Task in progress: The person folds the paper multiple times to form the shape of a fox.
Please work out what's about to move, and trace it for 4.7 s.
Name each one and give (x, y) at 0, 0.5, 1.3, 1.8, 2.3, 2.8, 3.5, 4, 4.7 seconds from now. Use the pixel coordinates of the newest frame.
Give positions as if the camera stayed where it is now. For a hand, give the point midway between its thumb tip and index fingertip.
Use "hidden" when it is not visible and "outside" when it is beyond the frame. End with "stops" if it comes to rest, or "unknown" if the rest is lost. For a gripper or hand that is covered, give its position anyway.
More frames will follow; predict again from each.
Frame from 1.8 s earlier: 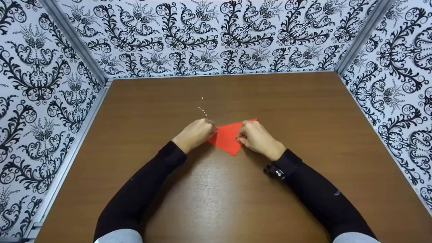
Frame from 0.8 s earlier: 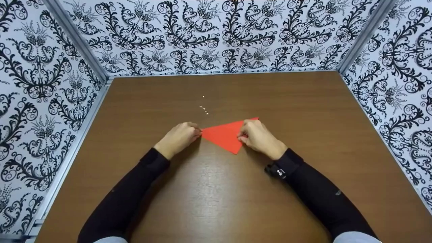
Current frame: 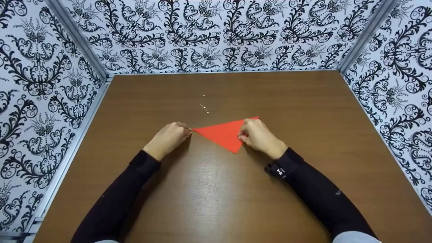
left hand: (191, 137) (187, 137) (217, 141) (225, 145) (225, 146) (224, 146) (224, 146) (224, 145) (220, 126)
right hand: (240, 139) (240, 139) (240, 139) (240, 139) (240, 139) (253, 116) (256, 117) (256, 116) (256, 110)

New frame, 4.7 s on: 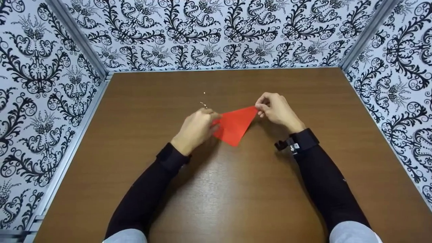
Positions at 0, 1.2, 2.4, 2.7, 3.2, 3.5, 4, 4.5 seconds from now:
red folded paper: (232, 125) (229, 105) (231, 118) (230, 120) (229, 120) (229, 120) (223, 114) (215, 110)
left hand: (221, 124) (223, 105) (232, 114) (231, 114) (231, 114) (230, 114) (221, 108) (213, 105)
right hand: (257, 108) (259, 97) (237, 112) (236, 113) (236, 114) (237, 113) (249, 105) (261, 99)

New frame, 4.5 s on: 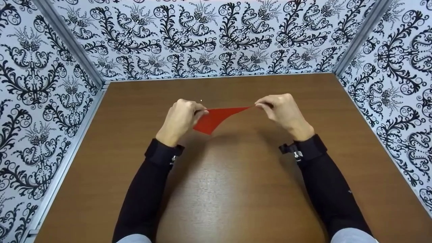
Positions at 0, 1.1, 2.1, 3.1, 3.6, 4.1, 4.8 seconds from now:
red folded paper: (212, 118) (223, 122) (227, 127) (227, 129) (231, 124) (235, 122) (242, 114)
left hand: (210, 113) (222, 119) (229, 120) (231, 123) (226, 119) (220, 116) (203, 106)
right hand: (257, 106) (235, 116) (236, 120) (234, 124) (240, 119) (245, 116) (256, 109)

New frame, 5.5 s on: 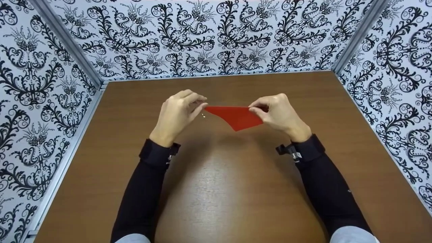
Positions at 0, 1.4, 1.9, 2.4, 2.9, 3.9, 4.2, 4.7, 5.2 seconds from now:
red folded paper: (237, 115) (225, 125) (227, 126) (229, 134) (231, 139) stops
left hand: (207, 104) (216, 116) (215, 118) (214, 128) (210, 133) (221, 136) (221, 144) stops
right hand: (250, 111) (241, 116) (245, 115) (246, 124) (248, 130) (248, 129) (243, 138) (233, 155) (233, 161)

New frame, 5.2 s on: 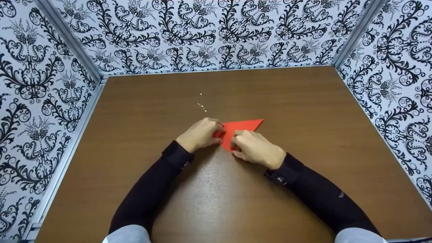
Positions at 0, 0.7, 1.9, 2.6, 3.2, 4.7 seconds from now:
right hand: (235, 154) (236, 150) (233, 145) (231, 131) (231, 126) (229, 125)

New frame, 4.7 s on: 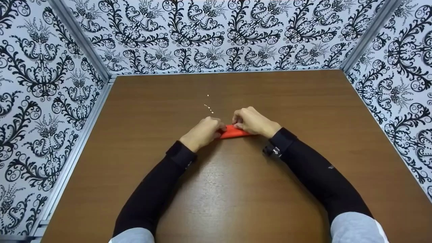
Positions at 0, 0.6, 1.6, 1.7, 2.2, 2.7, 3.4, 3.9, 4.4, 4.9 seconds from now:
left hand: (225, 135) (224, 136) (225, 136) (224, 136) (225, 136) (226, 134) (233, 136) stops

